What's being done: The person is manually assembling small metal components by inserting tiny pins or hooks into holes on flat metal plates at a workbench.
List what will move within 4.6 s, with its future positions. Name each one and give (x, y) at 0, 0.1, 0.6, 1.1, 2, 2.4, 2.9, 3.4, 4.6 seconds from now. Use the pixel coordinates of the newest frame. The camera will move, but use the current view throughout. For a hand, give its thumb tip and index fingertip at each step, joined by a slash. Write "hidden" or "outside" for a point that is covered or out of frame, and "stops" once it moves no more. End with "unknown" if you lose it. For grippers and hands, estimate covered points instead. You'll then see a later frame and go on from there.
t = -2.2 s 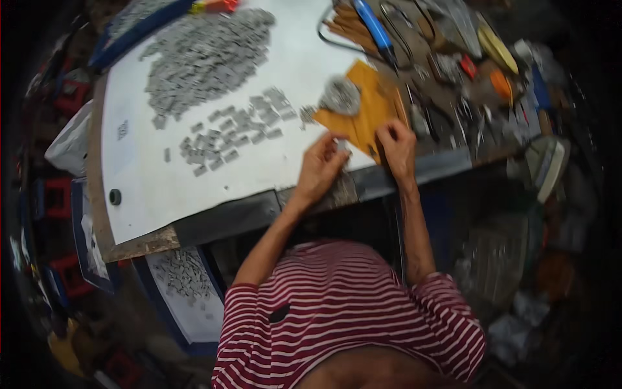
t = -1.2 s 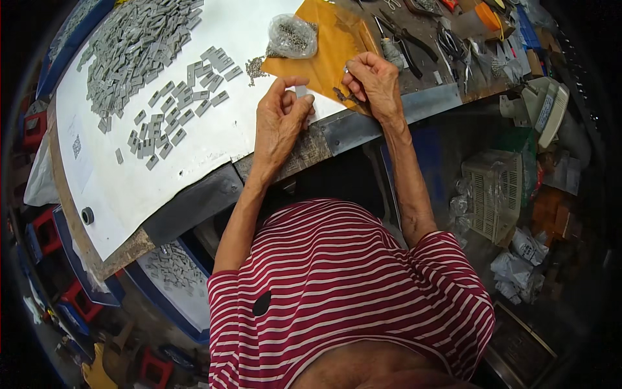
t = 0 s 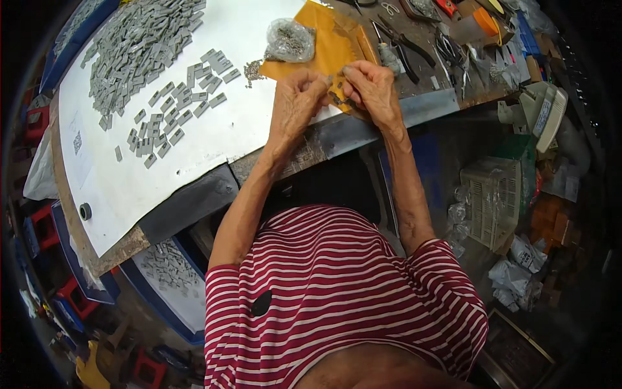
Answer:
small gray rectangular plate: hidden hidden hidden (300, 91) (303, 106) (311, 111) (307, 114) stops
tiny metal clip: (341, 76) (342, 77) (316, 82) (330, 79) (320, 99) (315, 109) (312, 114) hidden hidden
left hand: (327, 80)/(328, 90) (326, 80)/(328, 88) (316, 84)/(317, 91) (308, 102)/(306, 85) (294, 98)/(298, 98) (301, 104)/(305, 101) (297, 110)/(303, 107) (299, 110)/(305, 110) (299, 110)/(305, 112)
right hand: (343, 73)/(344, 79) (345, 72)/(345, 77) (321, 81)/(319, 83) (336, 75)/(332, 79) (326, 99)/(324, 98) (322, 111)/(319, 106) (317, 116)/(317, 109) (315, 116)/(317, 112) (312, 115)/(312, 113)

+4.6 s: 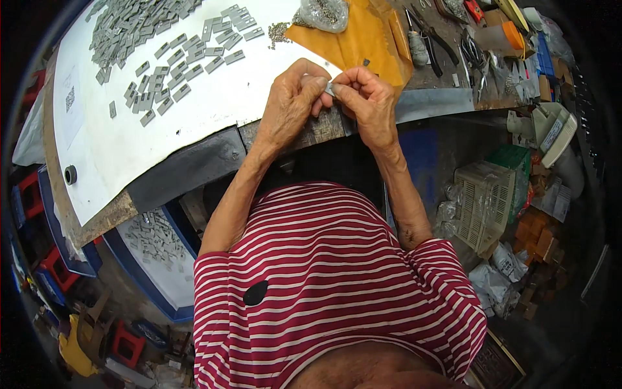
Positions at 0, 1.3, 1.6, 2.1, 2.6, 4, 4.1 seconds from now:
small gray rectangular plate: (329, 88) (288, 96) (188, 100) (122, 123) stops
small gray rectangular plate: (113, 109) (113, 109) (113, 109) (113, 109) (111, 112) (269, 92) (273, 92)
left hand: (323, 80)/(328, 83) (289, 103)/(283, 90) (199, 105)/(189, 96) (130, 123)/(124, 120) (119, 117)/(114, 116) (257, 100)/(254, 84) (264, 99)/(261, 84)
right hand: (335, 87)/(335, 85) (304, 79)/(297, 83) (294, 78)/(285, 79) (297, 98)/(292, 100) (304, 110)/(298, 112) (368, 65)/(372, 61) (368, 65)/(372, 61)

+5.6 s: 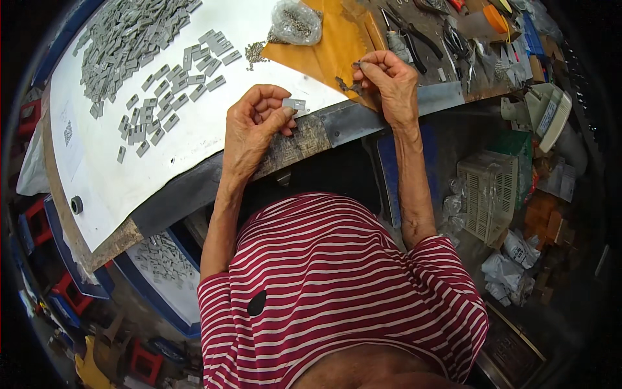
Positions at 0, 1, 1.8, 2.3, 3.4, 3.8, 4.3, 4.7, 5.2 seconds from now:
small gray rectangular plate: (294, 104) (322, 91) (320, 88) (321, 89) (322, 90) (323, 94) (321, 96) (295, 104) (211, 111)
tiny metal clip: (357, 64) (355, 61) (351, 62) (333, 89) (332, 92) hidden hidden hidden hidden
left hand: (291, 109)/(288, 96) (319, 94)/(318, 83) (317, 91)/(316, 79) (317, 91)/(318, 79) (318, 93)/(317, 83) (321, 97)/(322, 87) (317, 100)/(318, 89) (292, 110)/(291, 95) (210, 118)/(204, 108)
right hand: (365, 63)/(363, 61) (360, 62)/(359, 56) (356, 66)/(351, 59) (340, 91)/(337, 83) (336, 96)/(339, 87) (334, 95)/(336, 86) (331, 94)/(328, 91) (309, 96)/(302, 93) (337, 60)/(330, 60)

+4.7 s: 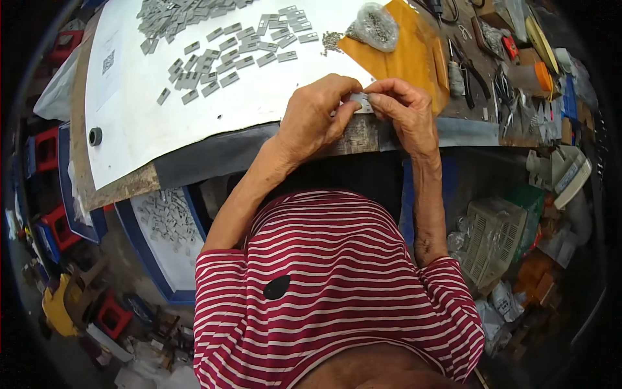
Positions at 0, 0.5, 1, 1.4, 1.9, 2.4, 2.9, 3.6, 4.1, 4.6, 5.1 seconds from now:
small gray rectangular plate: (361, 100) (276, 80) (267, 76) stops
tiny metal clip: hidden hidden hidden hidden hidden (406, 75) (390, 77) (368, 88) (362, 86) (367, 90) (372, 91)
left hand: (357, 104)/(360, 90) (271, 87)/(269, 76) (259, 84)/(256, 74) (260, 85)/(257, 76) (260, 86)/(257, 72) (260, 87)/(257, 69) (319, 88)/(321, 75) (366, 85)/(361, 95) (354, 79)/(355, 91) (306, 40)/(302, 44) (253, 1)/outside
right hand: (374, 97)/(368, 92) (406, 72)/(398, 71) (402, 87)/(403, 84) (399, 86)/(402, 83) (402, 79)/(405, 79) (412, 74)/(408, 76) (396, 75)/(392, 77) (376, 85)/(372, 88) (372, 80)/(367, 87) (371, 87)/(372, 93) (377, 88)/(378, 94)

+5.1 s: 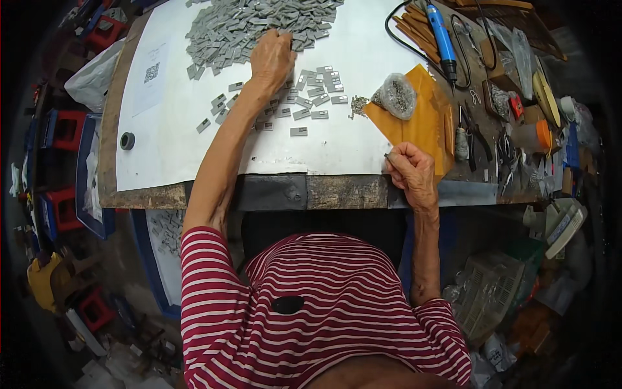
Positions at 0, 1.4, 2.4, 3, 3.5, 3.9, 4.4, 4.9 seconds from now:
small gray rectangular plate: hidden (372, 156) (374, 163) (375, 166) (373, 164) (371, 164) (358, 160) (286, 135)
left hand: (293, 52)/(289, 39) (366, 149)/(371, 147) (371, 155)/(376, 154) (371, 157)/(376, 159) (368, 156)/(372, 155) (367, 155)/(370, 156) (349, 162)/(356, 151) (278, 140)/(279, 130)
right hand: (392, 153)/(391, 158) (383, 156)/(382, 160) (380, 163)/(383, 168) (380, 163)/(379, 166) (384, 162)/(378, 165) (373, 171)/(375, 164) (364, 166)/(364, 156) (413, 153)/(414, 148)

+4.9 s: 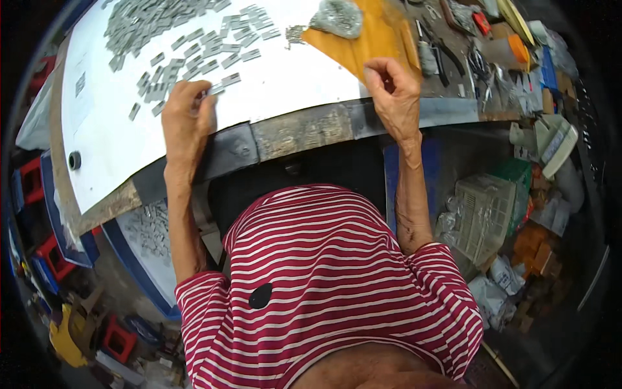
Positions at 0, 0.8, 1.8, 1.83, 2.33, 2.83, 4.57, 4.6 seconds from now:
small gray rectangular plate: hidden hidden hidden hidden hidden (216, 6) (317, 85) (317, 85)
tiny metal clip: hidden hidden hidden hidden hidden (382, 65) (339, 80) (336, 80)
left hand: (210, 97)/(209, 87) (206, 99)/(203, 90) (209, 96)/(207, 79) (209, 93)/(208, 77) (218, 8)/(216, 5) (214, 6)/(210, 1) (313, 91)/(317, 79) (313, 91)/(317, 79)
right hand: (370, 72)/(370, 67) (375, 77)/(378, 75) (377, 77)/(379, 76) (377, 77)/(379, 76) (382, 74)/(385, 70) (385, 66)/(383, 72) (349, 82)/(343, 78) (348, 83)/(341, 79)

